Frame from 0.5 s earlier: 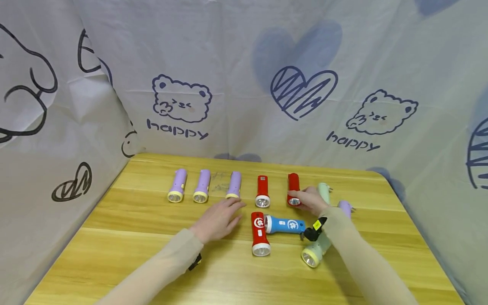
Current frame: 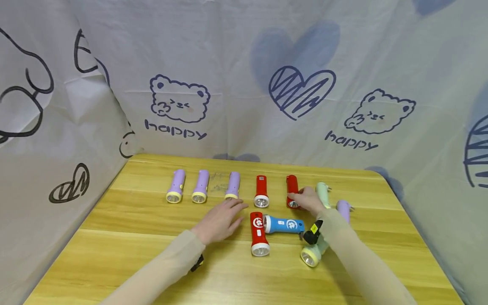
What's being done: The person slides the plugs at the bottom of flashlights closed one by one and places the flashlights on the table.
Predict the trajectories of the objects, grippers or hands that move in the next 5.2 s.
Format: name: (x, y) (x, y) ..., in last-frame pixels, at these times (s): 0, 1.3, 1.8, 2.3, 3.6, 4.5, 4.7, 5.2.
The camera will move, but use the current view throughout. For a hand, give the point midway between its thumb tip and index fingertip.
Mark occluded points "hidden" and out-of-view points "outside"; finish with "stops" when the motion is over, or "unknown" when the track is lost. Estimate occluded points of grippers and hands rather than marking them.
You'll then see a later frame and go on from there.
blue flashlight with white rim: (284, 225) (284, 225) (284, 225) (286, 227) (284, 220) (289, 212) stops
left hand: (244, 208) (249, 210) (251, 212) (251, 212) (251, 210) (250, 205) (250, 202) (250, 198)
right hand: (290, 192) (288, 216) (287, 225) (290, 225) (282, 220) (277, 209) (280, 205) (280, 204)

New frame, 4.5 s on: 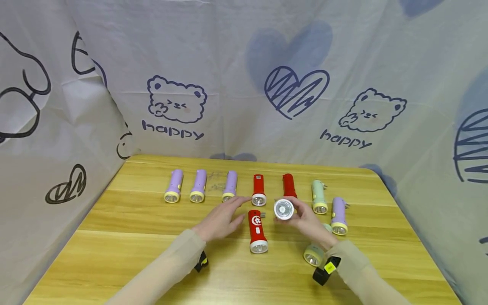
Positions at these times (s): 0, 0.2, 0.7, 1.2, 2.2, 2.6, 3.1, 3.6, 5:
blue flashlight with white rim: (285, 209) (283, 211) (286, 210) (283, 209) (276, 212) (272, 216) (271, 215) (274, 219) (272, 225)
left hand: (247, 203) (247, 201) (247, 196) (251, 192) (253, 186) (259, 188) (259, 192) (265, 198) (264, 209)
right hand: (274, 207) (276, 203) (277, 202) (279, 194) (269, 206) (265, 209) (266, 212) (269, 216) (267, 221)

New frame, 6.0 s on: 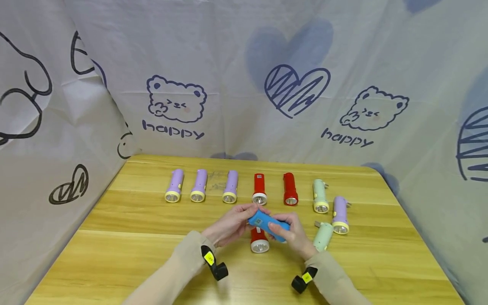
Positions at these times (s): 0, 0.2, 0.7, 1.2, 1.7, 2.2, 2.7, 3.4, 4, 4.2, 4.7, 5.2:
blue flashlight with white rim: (269, 225) (269, 221) (270, 219) (268, 227) (268, 227) (269, 223) (268, 226) (270, 230) (272, 233) (275, 230) (286, 221) (296, 221)
left hand: (262, 205) (262, 202) (261, 201) (260, 209) (261, 211) (261, 204) (259, 203) (259, 203) (261, 204) (261, 198) (255, 198) (247, 203)
right hand: (264, 221) (265, 218) (266, 217) (264, 222) (265, 223) (266, 221) (266, 220) (267, 228) (269, 233) (271, 230) (281, 221) (289, 221)

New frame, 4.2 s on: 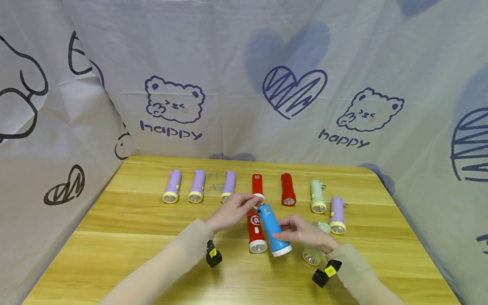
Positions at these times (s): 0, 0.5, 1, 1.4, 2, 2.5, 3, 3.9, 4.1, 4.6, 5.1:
blue flashlight with white rim: (273, 230) (284, 221) (294, 221) (292, 224) (292, 226) (294, 229) (293, 227) stops
left hand: (259, 198) (253, 198) (245, 203) (243, 205) (243, 207) (243, 207) (243, 208) (242, 210) (241, 208) (235, 204) (231, 211)
right hand: (269, 230) (279, 221) (287, 221) (287, 226) (288, 228) (292, 224) (289, 225) (290, 220) (290, 214) (262, 209) (251, 222)

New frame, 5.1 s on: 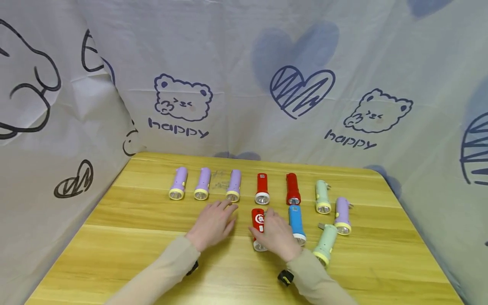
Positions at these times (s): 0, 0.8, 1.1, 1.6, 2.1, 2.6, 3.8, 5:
red flashlight with white logo and rim: (259, 230) (257, 229) (256, 228) (257, 223) (262, 216) (265, 217) (269, 211) (268, 209)
left hand: (236, 209) (235, 209) (235, 207) (237, 199) (243, 193) (251, 195) (255, 191) (257, 187)
right hand: (255, 220) (253, 222) (253, 225) (253, 215) (254, 211) (255, 210) (262, 209) (262, 208)

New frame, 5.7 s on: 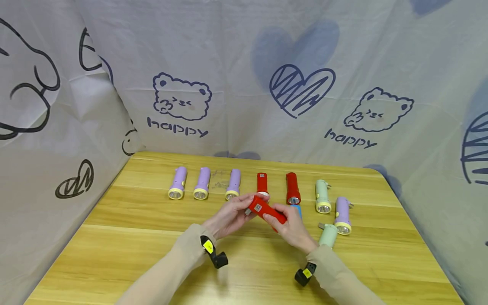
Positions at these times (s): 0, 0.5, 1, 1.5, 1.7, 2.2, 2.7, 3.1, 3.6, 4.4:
red flashlight with white logo and rim: (268, 213) (264, 215) (267, 218) (264, 221) (263, 221) (263, 221) (263, 222) (262, 222) stops
left hand: (259, 193) (258, 194) (256, 198) (254, 204) (254, 206) (254, 206) (254, 203) (251, 198) (252, 197) (242, 198)
right hand: (262, 212) (258, 213) (261, 214) (257, 219) (257, 219) (257, 220) (256, 220) (256, 219) (255, 220) (253, 222)

